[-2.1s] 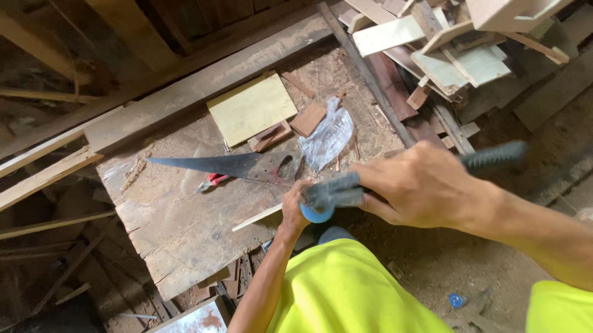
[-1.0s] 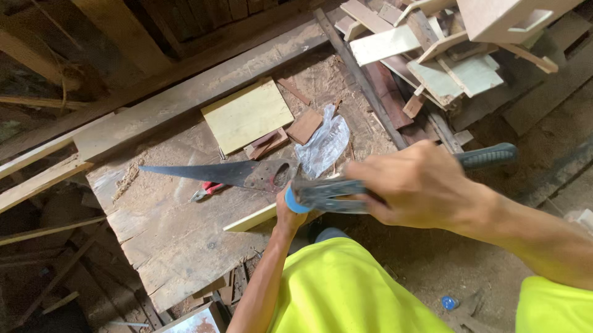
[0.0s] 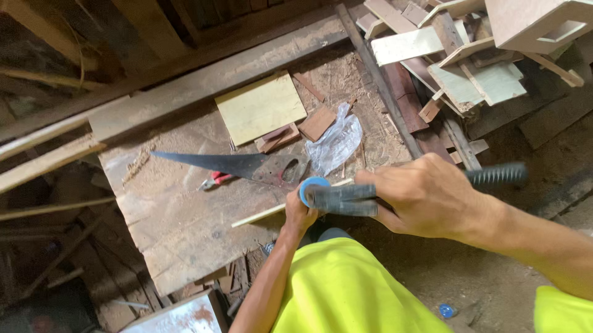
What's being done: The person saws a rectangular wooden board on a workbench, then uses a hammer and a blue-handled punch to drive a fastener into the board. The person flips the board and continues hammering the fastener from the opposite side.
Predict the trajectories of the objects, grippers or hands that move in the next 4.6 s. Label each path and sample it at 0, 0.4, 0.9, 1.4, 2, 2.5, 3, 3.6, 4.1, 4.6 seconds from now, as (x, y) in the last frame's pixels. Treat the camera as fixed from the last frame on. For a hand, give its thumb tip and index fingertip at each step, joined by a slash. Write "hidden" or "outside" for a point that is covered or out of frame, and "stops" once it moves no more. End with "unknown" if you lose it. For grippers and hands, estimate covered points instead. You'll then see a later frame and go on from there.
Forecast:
claw hammer with black handle: (371, 194) (371, 183) (377, 167) (408, 142) (370, 175) (389, 181) (367, 176) (361, 186) (387, 177) (377, 175)
blue-capped chisel: (311, 194) (313, 199) (305, 196) (302, 190) (296, 193) (292, 196) (301, 197) (289, 203) (298, 198) (300, 190)
left hand: (317, 191)/(320, 186) (316, 191)/(314, 191) (310, 192)/(313, 187) (307, 190)/(311, 189) (308, 190)/(308, 184) (302, 187)/(306, 185) (307, 191)/(315, 184) (315, 196)/(306, 182) (317, 195)/(317, 185) (320, 185)/(313, 187)
right hand: (369, 202)/(369, 180) (365, 196)/(373, 181) (381, 179)/(381, 160) (403, 174)/(393, 165) (380, 185)/(391, 170) (379, 187)/(389, 173) (373, 195)/(385, 178) (368, 201)/(380, 178) (393, 187)/(396, 178) (384, 192)/(372, 171)

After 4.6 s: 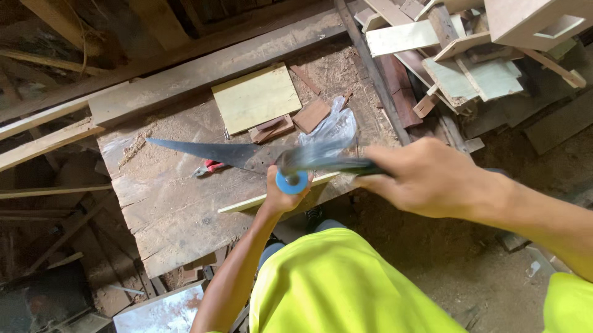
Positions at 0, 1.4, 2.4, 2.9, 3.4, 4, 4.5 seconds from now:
claw hammer with black handle: (357, 166) (392, 143) (354, 164) (358, 163) (395, 158) (361, 167) (369, 158)
right hand: (361, 181)/(353, 162) (376, 173)/(378, 165) (364, 184)/(375, 176) (360, 185)/(360, 172) (370, 186)/(361, 170) (373, 185)/(380, 170) (380, 174)/(383, 164)

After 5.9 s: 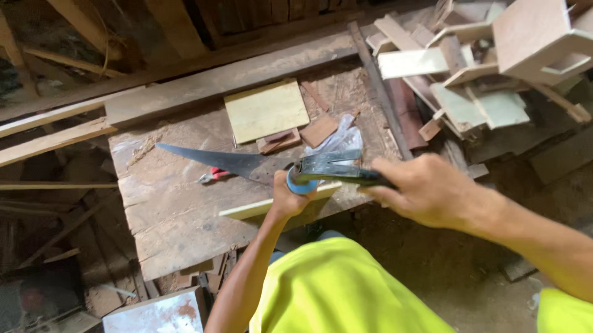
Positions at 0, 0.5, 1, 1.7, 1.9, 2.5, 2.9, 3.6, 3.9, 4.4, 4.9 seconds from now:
claw hammer with black handle: (361, 176) (367, 174) (399, 170) (371, 180) (416, 152) (429, 156) (376, 167) (391, 161) (424, 154) (398, 138) (400, 103)
blue-capped chisel: (299, 184) (301, 183) (300, 181) (296, 178) (298, 181) (299, 185) (302, 182) (297, 197) (281, 185) stops
left hand: (312, 187)/(312, 186) (313, 186)/(309, 192) (314, 184)/(307, 188) (315, 183)/(314, 181) (316, 182)/(311, 185) (312, 190)/(307, 192) (311, 190)/(306, 192) (313, 199)/(306, 202) (299, 185)/(289, 196) (302, 189)/(296, 196) (300, 188)/(291, 198)
right hand: (374, 194)/(384, 182) (386, 183)/(391, 176) (390, 196)/(392, 195) (386, 197)/(390, 192) (413, 174)/(414, 171) (408, 175)/(405, 170) (386, 188)/(392, 178) (394, 180)/(398, 174) (409, 172)/(403, 158) (384, 164)/(383, 158) (386, 143)/(389, 134)

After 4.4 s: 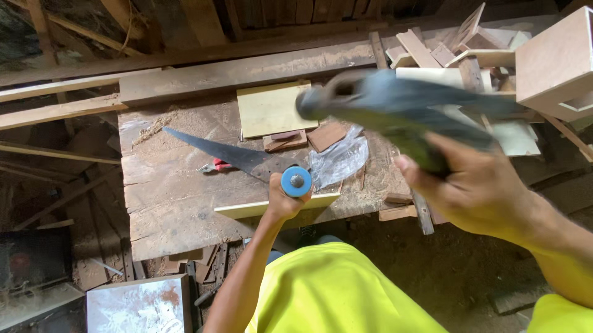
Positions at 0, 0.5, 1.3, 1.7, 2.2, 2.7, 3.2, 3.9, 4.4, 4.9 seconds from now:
claw hammer with black handle: (419, 146) (427, 111) (354, 177) (356, 178) (365, 144) (363, 179) (364, 167) (371, 154) (375, 165) (373, 168)
blue-capped chisel: (295, 182) (292, 182) (288, 178) (292, 182) (287, 169) (256, 131) (252, 183) (290, 227) (278, 198) (289, 196)
pale rectangular plywood board: (287, 211) (287, 211) (287, 211) (287, 211) (275, 210) (271, 197) (281, 188) (281, 200) (277, 211) (260, 215)
left hand: (312, 187)/(305, 193) (309, 185)/(299, 194) (306, 181)/(306, 178) (310, 183)/(305, 185) (305, 174)/(300, 180) (270, 124)/(269, 135) (280, 171)/(270, 180) (302, 200)/(297, 209) (295, 184)/(288, 199) (306, 190)/(303, 190)
right hand: (401, 171)/(401, 164) (408, 150)/(411, 141) (374, 192)/(372, 180) (373, 192)/(369, 181) (374, 165)/(381, 169) (362, 188)/(366, 192) (360, 177)/(366, 182) (362, 163)/(368, 171) (387, 186)/(382, 176) (380, 189)/(371, 173)

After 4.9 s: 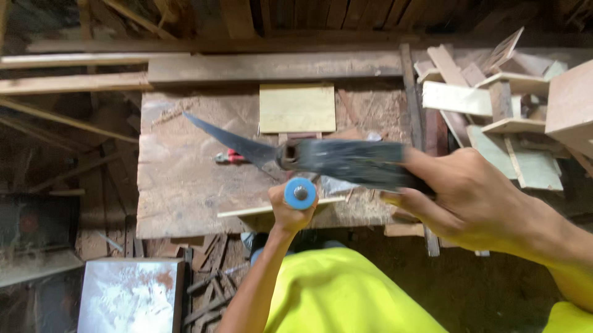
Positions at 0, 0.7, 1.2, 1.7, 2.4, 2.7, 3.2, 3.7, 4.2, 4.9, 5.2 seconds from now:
claw hammer with black handle: (389, 174) (361, 188) (353, 183) (368, 183) (417, 163) (385, 168) (371, 168) (385, 158) (385, 196) (382, 193) (390, 183)
blue-capped chisel: (299, 194) (294, 187) (298, 189) (301, 186) (301, 186) (302, 185) (303, 186) (305, 197) (195, 180) (227, 210) (277, 226)
pale rectangular plywood board: (276, 214) (276, 214) (276, 214) (276, 214) (276, 214) (276, 214) (276, 214) (271, 206) (335, 194) (331, 215) (282, 207)
left hand: (317, 191)/(314, 191) (314, 185)/(309, 180) (313, 183)/(312, 179) (317, 182)/(316, 179) (315, 183)/(312, 183) (316, 181)/(310, 185) (316, 183)/(314, 188) (321, 197)/(312, 195) (209, 171)/(214, 189) (230, 199)/(240, 211) (305, 209)/(299, 221)
right hand: (394, 194)/(386, 179) (372, 210)/(380, 204) (370, 202)/(381, 195) (389, 206)/(400, 195) (414, 194)/(405, 188) (396, 189)/(399, 185) (379, 191)/(394, 179) (383, 167)/(394, 176) (381, 202)/(386, 215) (378, 198)/(384, 210) (383, 187)/(389, 200)

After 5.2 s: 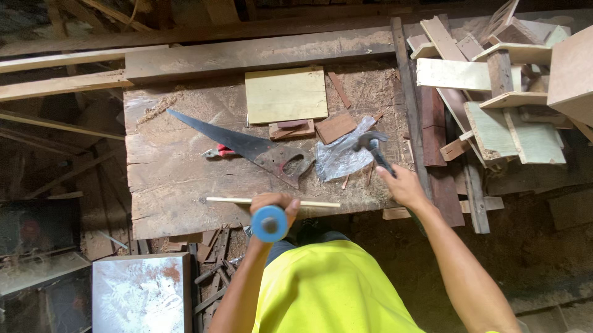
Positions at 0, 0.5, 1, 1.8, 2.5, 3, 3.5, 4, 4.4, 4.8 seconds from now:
claw hammer with black handle: (385, 166) (360, 186) (353, 215) (336, 215) stops
blue-capped chisel: (270, 221) (287, 203) (270, 215) (251, 210) (236, 205) (241, 227) (248, 197) (255, 196) stops
pale rectangular plywood board: (272, 202) (268, 204) (271, 203) (274, 203) (284, 205) stops
left hand: (297, 201)/(292, 213) (306, 188)/(293, 202) (293, 190)/(286, 204) (279, 189)/(274, 204) (260, 190)/(254, 202) (266, 202)/(262, 217) (275, 184)/(271, 196) (285, 182)/(278, 196) stops
right hand: (379, 170)/(386, 183) (359, 197)/(361, 203) (350, 223)/(354, 213) (330, 221)/(342, 216) (333, 218)/(343, 220) stops

